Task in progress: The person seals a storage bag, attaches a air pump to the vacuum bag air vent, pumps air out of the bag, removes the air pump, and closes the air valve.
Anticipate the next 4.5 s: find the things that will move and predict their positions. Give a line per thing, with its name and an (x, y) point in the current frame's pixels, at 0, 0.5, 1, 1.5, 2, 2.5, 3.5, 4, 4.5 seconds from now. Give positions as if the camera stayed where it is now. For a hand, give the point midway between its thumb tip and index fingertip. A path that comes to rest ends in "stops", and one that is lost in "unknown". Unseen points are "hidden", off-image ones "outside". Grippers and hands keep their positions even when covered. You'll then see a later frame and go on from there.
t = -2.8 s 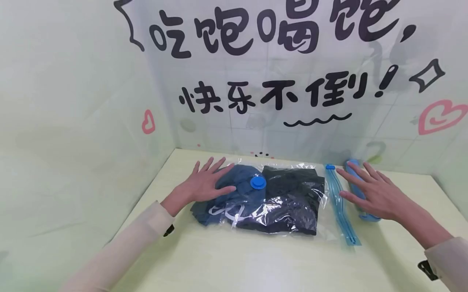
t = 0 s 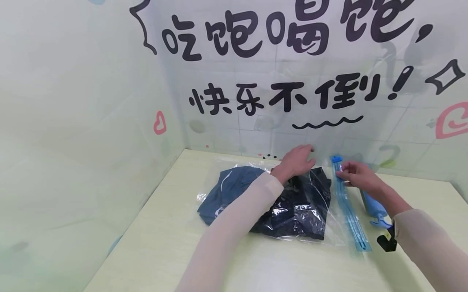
small blue zipper slider clip: (336, 159) (327, 159) (328, 160) (327, 161) (326, 161) (328, 164) (331, 168) (334, 167) (338, 177)
left hand: (308, 154) (314, 160) (313, 162) (313, 164) (311, 164) (314, 165) (318, 170) (321, 167) (323, 167)
right hand: (330, 173) (324, 172) (318, 164) (317, 163) (314, 163) (317, 167) (321, 172) (324, 173) (327, 182)

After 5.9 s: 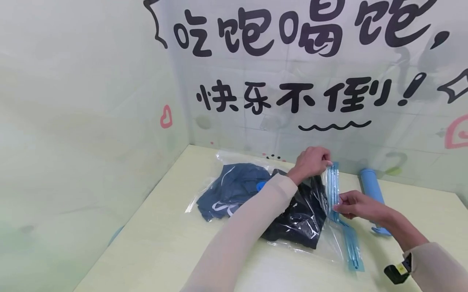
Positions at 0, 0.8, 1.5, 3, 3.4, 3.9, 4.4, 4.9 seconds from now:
small blue zipper slider clip: hidden (339, 184) (336, 162) (334, 162) (335, 167) (332, 190) (333, 198) (339, 195)
left hand: (324, 163) (316, 158) (318, 159) (321, 162) (321, 159) (318, 157) (319, 158) (321, 160)

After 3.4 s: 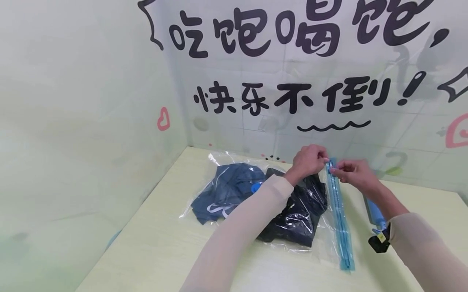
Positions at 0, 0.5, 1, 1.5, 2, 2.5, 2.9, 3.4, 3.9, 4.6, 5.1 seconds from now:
clear vacuum bag with dark clothes: (269, 204) (267, 201) (266, 201) (266, 202) (266, 202) (266, 201) (264, 201) (264, 201) (263, 200) stops
small blue zipper slider clip: (334, 168) (335, 192) (338, 200) (345, 196) (344, 196) (342, 207) (342, 218) (343, 230) (343, 239) (332, 248) (339, 254)
right hand: (325, 172) (321, 196) (322, 204) (330, 200) (328, 202) (331, 214) (334, 223) (333, 235) (330, 243) (330, 248) (330, 251)

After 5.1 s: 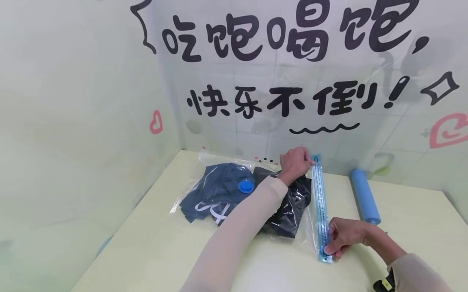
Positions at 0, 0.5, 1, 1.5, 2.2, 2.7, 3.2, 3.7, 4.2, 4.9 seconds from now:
clear vacuum bag with dark clothes: (254, 200) (253, 200) (253, 200) (256, 200) (263, 201) (273, 204) (278, 205) (275, 205) hidden hidden
small blue zipper slider clip: (326, 251) (327, 258) (328, 259) (353, 270) (353, 270) (353, 270) (353, 270) (353, 270) hidden hidden
round blue valve cap: (246, 186) (246, 186) (246, 186) (246, 186) (246, 186) (246, 186) (246, 186) (246, 186) (262, 193) (261, 192)
left hand: (304, 162) (303, 162) (301, 162) (295, 164) (245, 178) (247, 190) (252, 192) (251, 192) unknown
right hand: (322, 251) (321, 254) (320, 252) (321, 220) (320, 201) (334, 205) (339, 206) (309, 193) (263, 192) (256, 187)

